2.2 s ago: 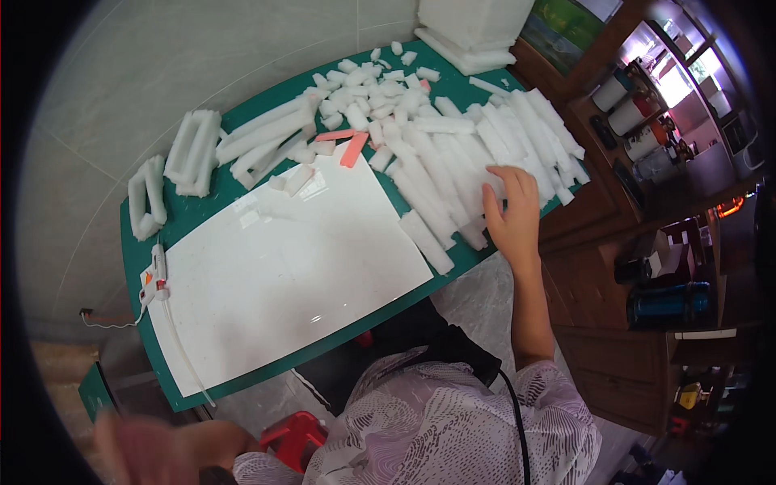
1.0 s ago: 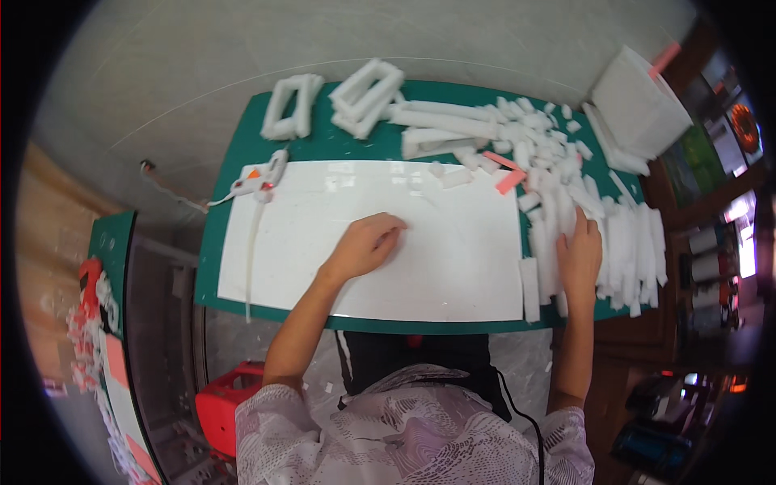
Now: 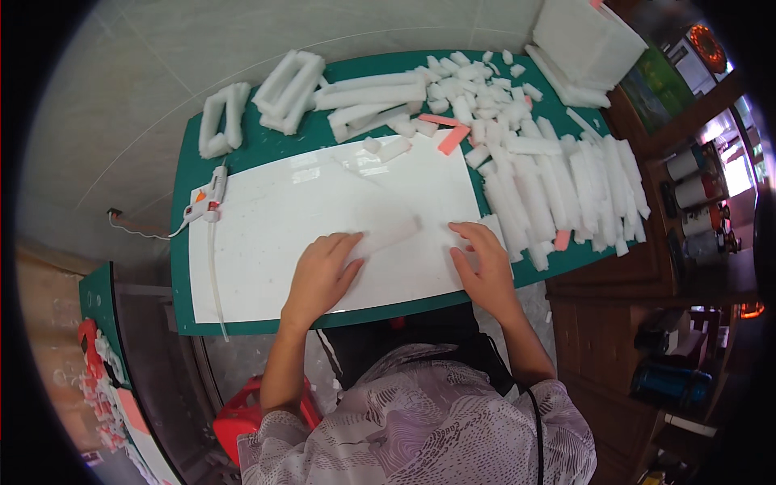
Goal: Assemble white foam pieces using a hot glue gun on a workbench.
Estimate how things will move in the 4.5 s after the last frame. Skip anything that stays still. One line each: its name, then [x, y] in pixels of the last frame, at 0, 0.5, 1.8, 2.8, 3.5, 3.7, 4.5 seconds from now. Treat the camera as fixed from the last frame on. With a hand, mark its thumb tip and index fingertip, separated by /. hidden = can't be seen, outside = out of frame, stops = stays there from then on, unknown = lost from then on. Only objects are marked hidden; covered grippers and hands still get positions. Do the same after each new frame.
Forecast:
long white foam strip: [388, 234] [378, 230] [419, 249] [390, 221] [373, 225] [342, 218] [314, 231]
left hand: [357, 261]/[360, 233] [312, 239]/[312, 215] [358, 321]/[360, 310] [298, 325]/[299, 320] [220, 287]/[226, 283] [247, 230]/[252, 212] [283, 248]/[288, 229]
right hand: [452, 254]/[447, 226] [423, 254]/[416, 229] [443, 260]/[444, 240] [421, 236]/[419, 216] [417, 231]/[410, 213] [386, 220]/[376, 203] [478, 120]/[476, 107]

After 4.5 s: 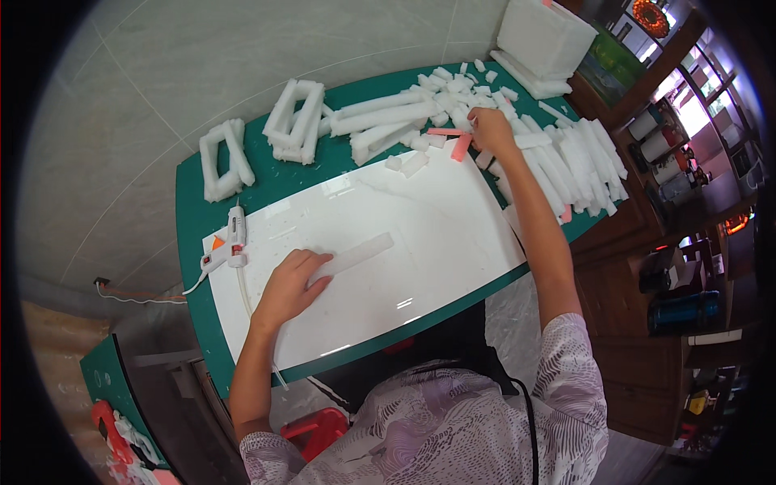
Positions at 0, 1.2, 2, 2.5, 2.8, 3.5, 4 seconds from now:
small white foam block: hidden [410, 146] [484, 145] [480, 137] [411, 145] [408, 197] [408, 197]
right hand: [474, 127]/[470, 116] [412, 148]/[407, 139] [488, 154]/[494, 141] [490, 145]/[484, 121] [415, 158]/[410, 134] [422, 146]/[414, 132] [412, 147]/[411, 136]

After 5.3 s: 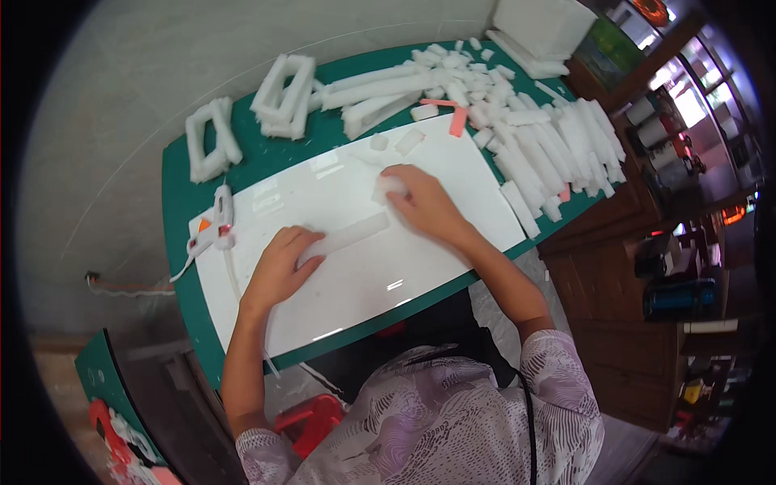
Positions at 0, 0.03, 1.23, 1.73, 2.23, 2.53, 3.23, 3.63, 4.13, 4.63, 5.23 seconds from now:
long white foam strip: [349, 235] [347, 235] [350, 236] [347, 226] [335, 242] hidden hidden hidden [350, 230] stops
white hot glue gun: [219, 219] [219, 219] [219, 219] [219, 219] [219, 219] [219, 219] [219, 219] [219, 219] [221, 219] [226, 216] [317, 235]
small white foam block: [381, 196] [378, 197] [383, 201] [396, 195] [378, 221] [336, 238] [333, 242] [331, 245] [364, 180] [358, 171] [360, 183]
small white foam block: [392, 184] [389, 185] [385, 191] [397, 183] [372, 211] [326, 228] [325, 234] [319, 242] [345, 172] [359, 157] [356, 167]
left hand: [316, 259]/[319, 237] [315, 259]/[318, 237] [316, 261]/[319, 239] [313, 255]/[314, 232] [328, 265]/[321, 224] [323, 256]/[307, 225] [324, 257]/[313, 221] [325, 261]/[313, 223] [205, 243]/[205, 216] [227, 240]/[220, 217] [306, 260]/[302, 232]
right hand: [392, 191]/[388, 172] [389, 191]/[386, 172] [383, 204]/[377, 185] [397, 199]/[392, 174] [367, 226]/[356, 212] [325, 237]/[314, 225] [315, 251]/[307, 243] [337, 245]/[307, 240] [354, 191]/[344, 169] [359, 181]/[360, 148] [359, 192]/[357, 157]

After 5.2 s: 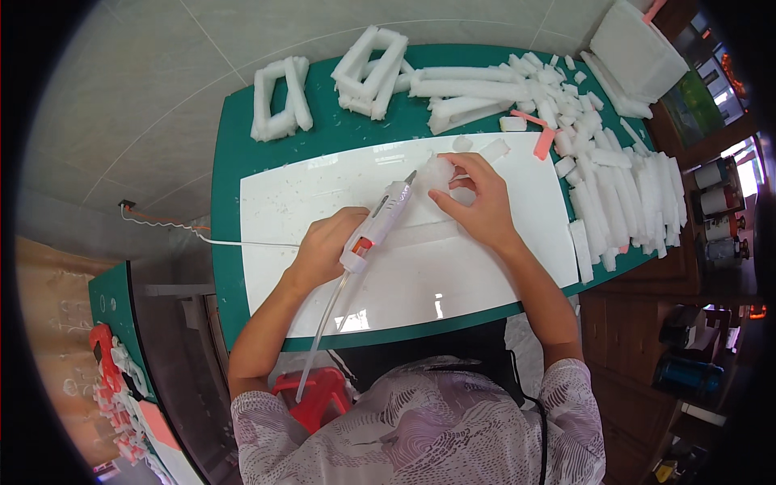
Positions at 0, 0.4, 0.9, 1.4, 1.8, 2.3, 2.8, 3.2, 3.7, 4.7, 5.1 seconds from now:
white hot glue gun: [378, 224] [379, 230] [382, 232] [382, 237] [381, 242] [378, 248] [379, 248] [378, 247] [378, 247] [379, 252] [381, 254]
small white foam block: [433, 179] [430, 184] [431, 187] [430, 190] [430, 199] [430, 204] [432, 206] [432, 206] [432, 206] [436, 210] [438, 211]
small white foam block: [439, 167] [434, 171] [434, 175] [432, 179] [429, 187] [428, 191] [429, 193] stops
left hand: [360, 247]/[365, 218] [365, 250]/[366, 223] [367, 247]/[369, 223] [366, 249]/[368, 226] [364, 251]/[366, 228] [358, 249]/[365, 231] [365, 254]/[368, 233] stops
right hand: [434, 192]/[440, 155] [430, 196]/[438, 161] [429, 199]/[437, 169] [429, 204]/[432, 170] [435, 211]/[430, 183] [429, 211]/[427, 186] [432, 214]/[426, 189] [434, 213]/[426, 188] [435, 215]/[426, 188] stops

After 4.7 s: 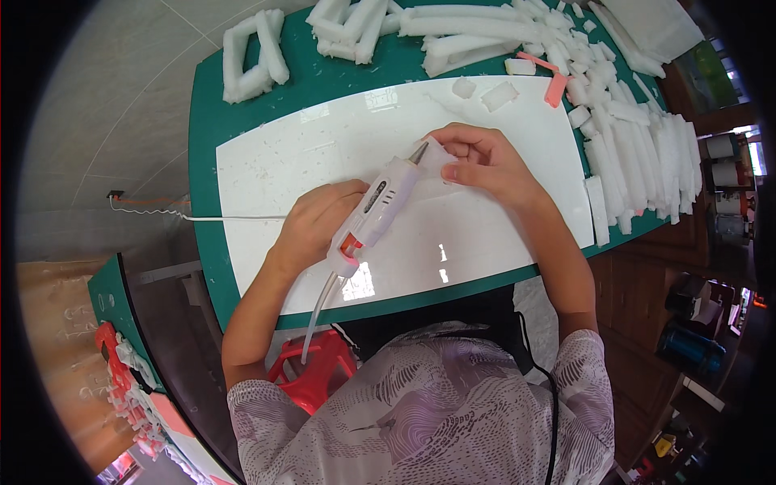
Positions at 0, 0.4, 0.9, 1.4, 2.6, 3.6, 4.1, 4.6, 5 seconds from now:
small white foam block: [438, 162] [440, 164] [443, 165] [445, 168] [448, 170] [454, 155] [451, 158] [447, 160] [445, 167]
small white foam block: [430, 147] [432, 148] [434, 149] [435, 150] [435, 148] [442, 133] [439, 138] [435, 140] [431, 147]
right hand: [443, 174]/[423, 141] [442, 171]/[424, 140] [449, 173]/[422, 142] [449, 176]/[423, 140] [448, 181]/[428, 135] [454, 173]/[434, 121] [450, 176]/[430, 129] [450, 177]/[429, 131] [447, 181]/[425, 137]

